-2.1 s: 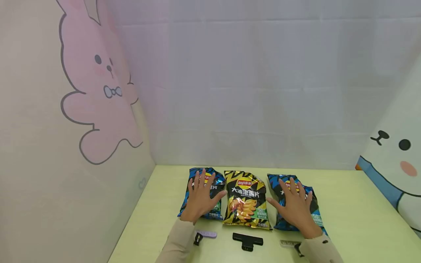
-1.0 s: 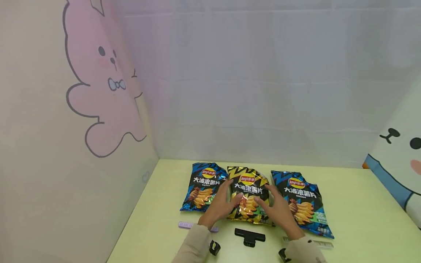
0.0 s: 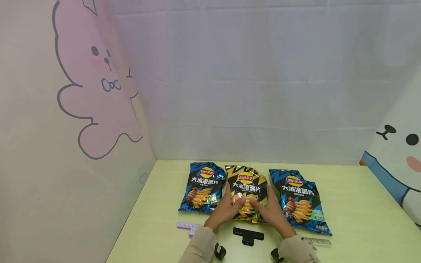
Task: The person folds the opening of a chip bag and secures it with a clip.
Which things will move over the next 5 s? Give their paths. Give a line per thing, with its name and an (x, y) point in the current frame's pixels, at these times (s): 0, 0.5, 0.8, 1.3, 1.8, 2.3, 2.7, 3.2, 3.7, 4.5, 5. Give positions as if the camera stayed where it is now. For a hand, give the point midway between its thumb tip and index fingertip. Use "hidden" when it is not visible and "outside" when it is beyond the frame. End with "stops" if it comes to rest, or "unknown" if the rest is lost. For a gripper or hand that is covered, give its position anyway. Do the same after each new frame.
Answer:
yellow and black chip bag: (246, 194) (247, 193) (248, 193) (248, 192) (247, 191) (246, 191) (246, 192) (241, 194) (235, 195) (226, 201) (223, 208)
left hand: (234, 189) (235, 188) (236, 188) (236, 187) (236, 187) (234, 187) (233, 188) (228, 192) (221, 195) (212, 202) (206, 206)
right hand: (259, 192) (260, 191) (260, 191) (259, 191) (259, 190) (257, 189) (257, 189) (253, 191) (247, 194) (242, 199) (239, 206)

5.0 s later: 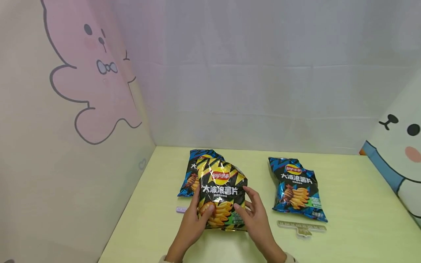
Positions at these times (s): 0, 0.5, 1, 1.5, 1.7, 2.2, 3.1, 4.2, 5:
yellow and black chip bag: (222, 196) (218, 202) (216, 206) stops
left hand: (205, 193) (202, 200) (200, 202) (199, 204) (199, 204) (193, 191) (219, 180) (221, 182) (221, 185)
right hand: (237, 194) (236, 198) (235, 199) (234, 199) (233, 198) (235, 193) (236, 193) (230, 190) (230, 191)

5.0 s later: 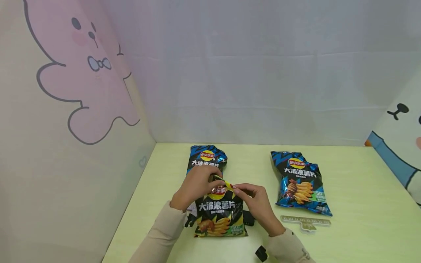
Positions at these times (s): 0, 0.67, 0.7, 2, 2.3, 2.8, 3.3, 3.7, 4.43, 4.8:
black bag clip: (249, 218) (249, 218) (249, 218) (249, 208) (251, 208) (252, 199) (253, 192) (252, 186) (235, 185) (231, 183)
left hand: (222, 183) (220, 180) (220, 180) (220, 181) (220, 180) (219, 180) (219, 180) (217, 181) (218, 177) (218, 173)
right hand: (232, 188) (243, 192) (243, 195) (248, 209) (248, 209) (249, 201) (254, 193) (254, 188) (238, 184) (235, 184)

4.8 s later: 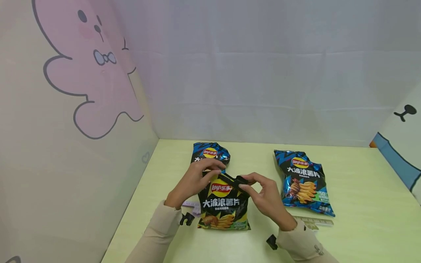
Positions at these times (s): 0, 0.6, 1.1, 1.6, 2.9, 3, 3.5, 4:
yellow and black chip bag: (222, 202) (222, 203) (223, 203) (224, 203) (230, 199) (231, 198) (237, 188) (243, 175)
black bag clip: (235, 181) (235, 182) (236, 182) (236, 180) (246, 177) (248, 177) (254, 166) (260, 155)
left hand: (222, 170) (222, 170) (203, 172) (213, 199) (218, 195) (219, 194) (222, 183) (226, 177)
right hand: (238, 182) (238, 181) (238, 181) (239, 179) (245, 188) (246, 187) (254, 178) (261, 165)

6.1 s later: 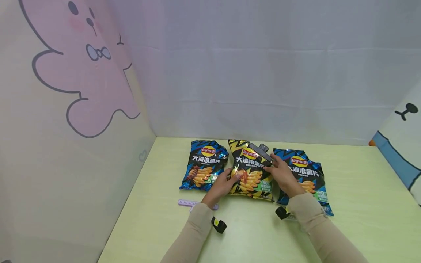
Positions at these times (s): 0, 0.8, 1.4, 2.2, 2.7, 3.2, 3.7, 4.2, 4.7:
left hand: (236, 170) (237, 171) (235, 165) (248, 159) (262, 163) (278, 170) (286, 175) (287, 178) (289, 179)

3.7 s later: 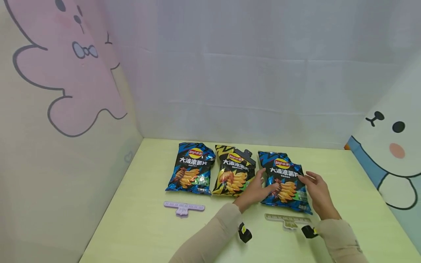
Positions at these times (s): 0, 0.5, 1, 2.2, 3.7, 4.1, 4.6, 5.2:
blue and black chip bag: (284, 181) (284, 181) (284, 180) (285, 177) (269, 167) (262, 167) (251, 169) (244, 173)
left hand: (270, 175) (271, 178) (272, 179) (274, 179) (255, 172) (246, 173) (235, 174) (227, 177)
right hand: (304, 173) (304, 178) (302, 178) (304, 176) (289, 168) (283, 168) (273, 170) (265, 174)

